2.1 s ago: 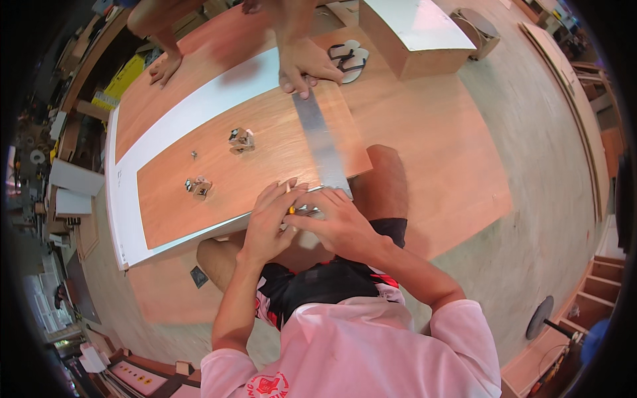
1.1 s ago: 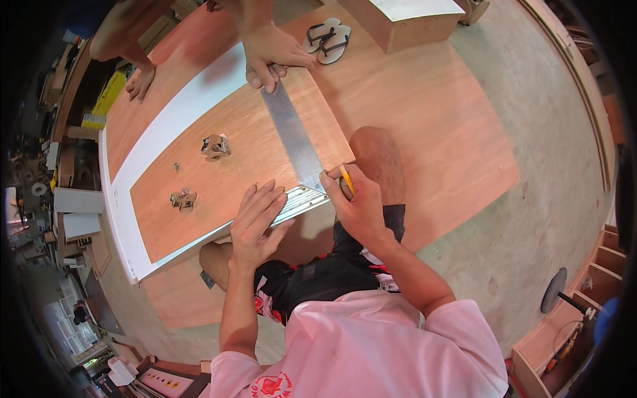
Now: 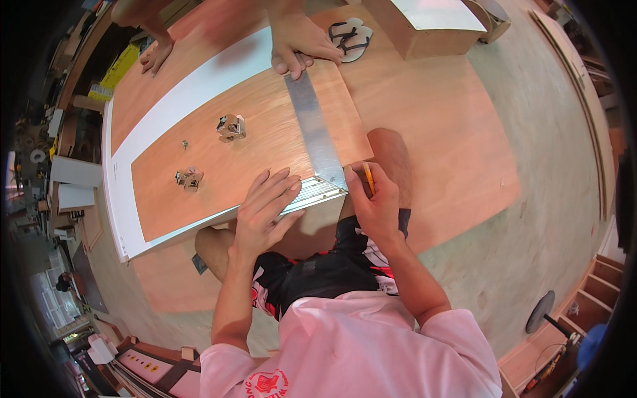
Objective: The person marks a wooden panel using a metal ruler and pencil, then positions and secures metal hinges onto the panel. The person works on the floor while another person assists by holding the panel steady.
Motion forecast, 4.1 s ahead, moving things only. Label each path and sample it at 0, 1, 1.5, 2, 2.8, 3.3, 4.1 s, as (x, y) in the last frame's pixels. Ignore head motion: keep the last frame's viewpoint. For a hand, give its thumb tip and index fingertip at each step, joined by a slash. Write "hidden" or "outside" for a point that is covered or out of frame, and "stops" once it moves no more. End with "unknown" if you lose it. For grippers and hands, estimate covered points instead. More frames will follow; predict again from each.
yellow pencil: (368, 178) (361, 181) (360, 181) (362, 180) (362, 175) (390, 160) (340, 87)
right hand: (347, 173)/(348, 174) (343, 175)/(342, 175) (343, 173)/(341, 176) (343, 174)/(342, 177) (343, 172)/(344, 177) (398, 124)/(381, 146) (326, 88)/(334, 88)

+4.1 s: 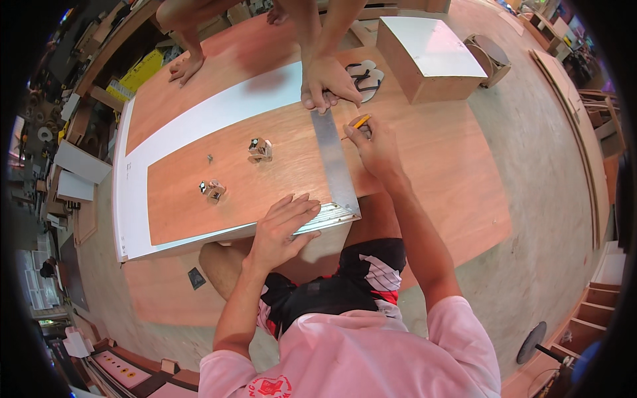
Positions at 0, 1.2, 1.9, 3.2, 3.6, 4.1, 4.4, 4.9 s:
metal try square ruler: (335, 166) (336, 169) (337, 168) (154, 230) (169, 211) (168, 214) stops
yellow pencil: (357, 126) (360, 144) (376, 196) (319, 179) (209, 196) (205, 205) stops
left hand: (315, 235)/(318, 208) (315, 237)/(317, 211) (315, 234)/(318, 208) (143, 276)/(149, 262) (145, 239)/(153, 231) (157, 235)/(155, 228) (156, 239)/(154, 233) (155, 236)/(150, 234)
right hand: (346, 126)/(352, 127) (345, 148)/(361, 154) (364, 199)/(375, 201) (302, 184)/(307, 185) (200, 209)/(207, 202) (200, 209)/(196, 196) stops

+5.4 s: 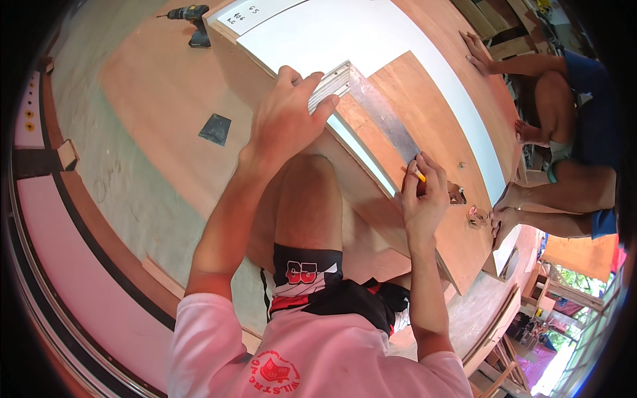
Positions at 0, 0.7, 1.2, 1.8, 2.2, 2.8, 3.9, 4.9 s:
metal try square ruler: (378, 107) (374, 107) (376, 106) (379, 109) (379, 107) (371, 106) (473, 242) (463, 264)
yellow pencil: (417, 175) (413, 174) (417, 175) (418, 172) (416, 170) (403, 163) hidden (470, 290)
left hand: (332, 98)/(317, 77) (329, 98)/(315, 77) (333, 99)/(319, 76) (334, 96)/(317, 74) (334, 95)/(316, 74) (325, 92)/(311, 70) (454, 299)/(473, 306) (445, 253)/(458, 235)
right hand: (414, 168)/(417, 158) (409, 168)/(414, 157) (412, 167)/(416, 158) (413, 166)/(417, 158) (412, 166)/(416, 157) (405, 167)/(410, 154) (474, 269)/(466, 251) (469, 279)/(463, 275)

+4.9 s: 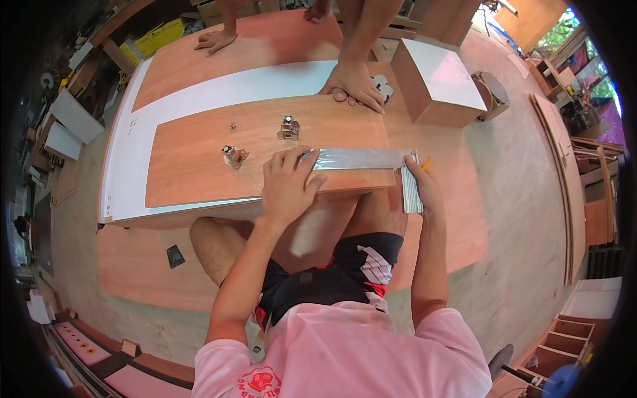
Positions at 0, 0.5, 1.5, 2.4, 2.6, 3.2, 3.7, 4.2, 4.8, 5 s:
metal try square ruler: (368, 159) (359, 159) (356, 162) (237, 156) (140, 162) (140, 141) (362, 159) (379, 180) (346, 183) (338, 185)
yellow pencil: (425, 164) (409, 163) (408, 165) (363, 151) (401, 151) (425, 179) (446, 187) (424, 179) (425, 182) (403, 160)
left hand: (322, 178)/(315, 153) (315, 173)/(306, 152) (316, 176)/(306, 154) (225, 206)/(195, 178) (147, 203)/(129, 198) (148, 186)/(131, 183) (317, 179)/(300, 168) (342, 198)/(342, 178) (418, 188)/(417, 178) (401, 168)/(398, 162)
right hand: (407, 158)/(400, 162) (391, 158)/(382, 162) (391, 160)/(384, 164) (344, 148)/(334, 156) (382, 143)/(374, 146) (411, 166)/(401, 172) (437, 168)/(417, 162) (449, 162)/(401, 163) (447, 171)/(405, 163) (437, 165)/(401, 162)

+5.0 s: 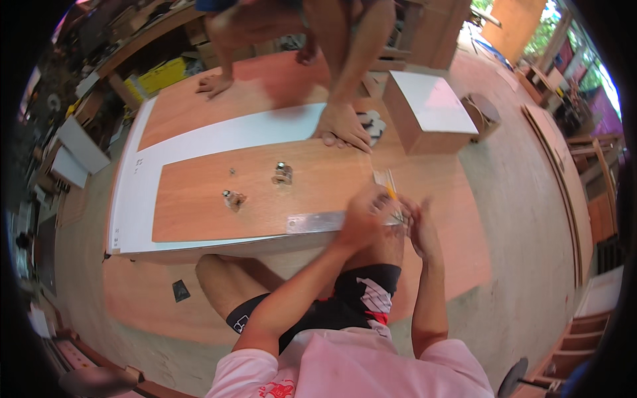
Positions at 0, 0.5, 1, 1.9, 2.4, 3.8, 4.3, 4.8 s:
metal try square ruler: (333, 222) (351, 213) (350, 206) (347, 208) (347, 211) stops
yellow pencil: (392, 195) (261, 195) (294, 199) (292, 196) (296, 197) (290, 204) stops
left hand: (391, 202)/(388, 197) (260, 197)/(266, 197) (311, 223)/(295, 203) (308, 221)/(296, 200) (309, 224)/(293, 209) stops
right hand: (426, 196)/(393, 196) (388, 190)/(387, 185) (383, 193)/(385, 187) (370, 183)/(378, 179) (373, 186)/(381, 180) (370, 196)/(380, 186) stops

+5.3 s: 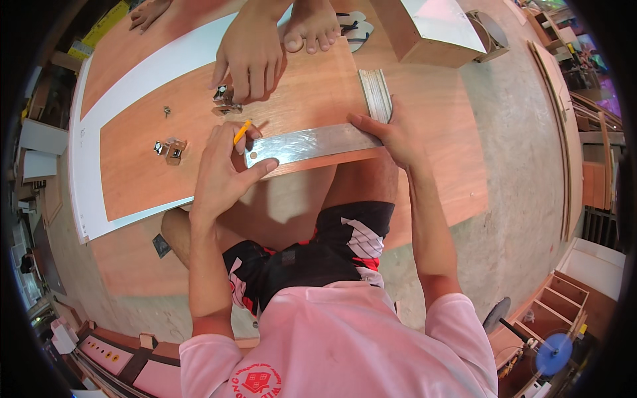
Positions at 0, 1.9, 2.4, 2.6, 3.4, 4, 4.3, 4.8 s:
yellow pencil: (241, 132) (301, 169) (309, 168) (329, 164) (314, 166) (336, 159) (307, 166) (304, 163)
left hand: (274, 162)/(252, 138) (321, 165)/(322, 156) (324, 167)/(323, 157) (332, 163)/(334, 154) (322, 167)/(320, 157) (335, 163)/(333, 154) (317, 168)/(314, 157) (313, 166)/(308, 157)

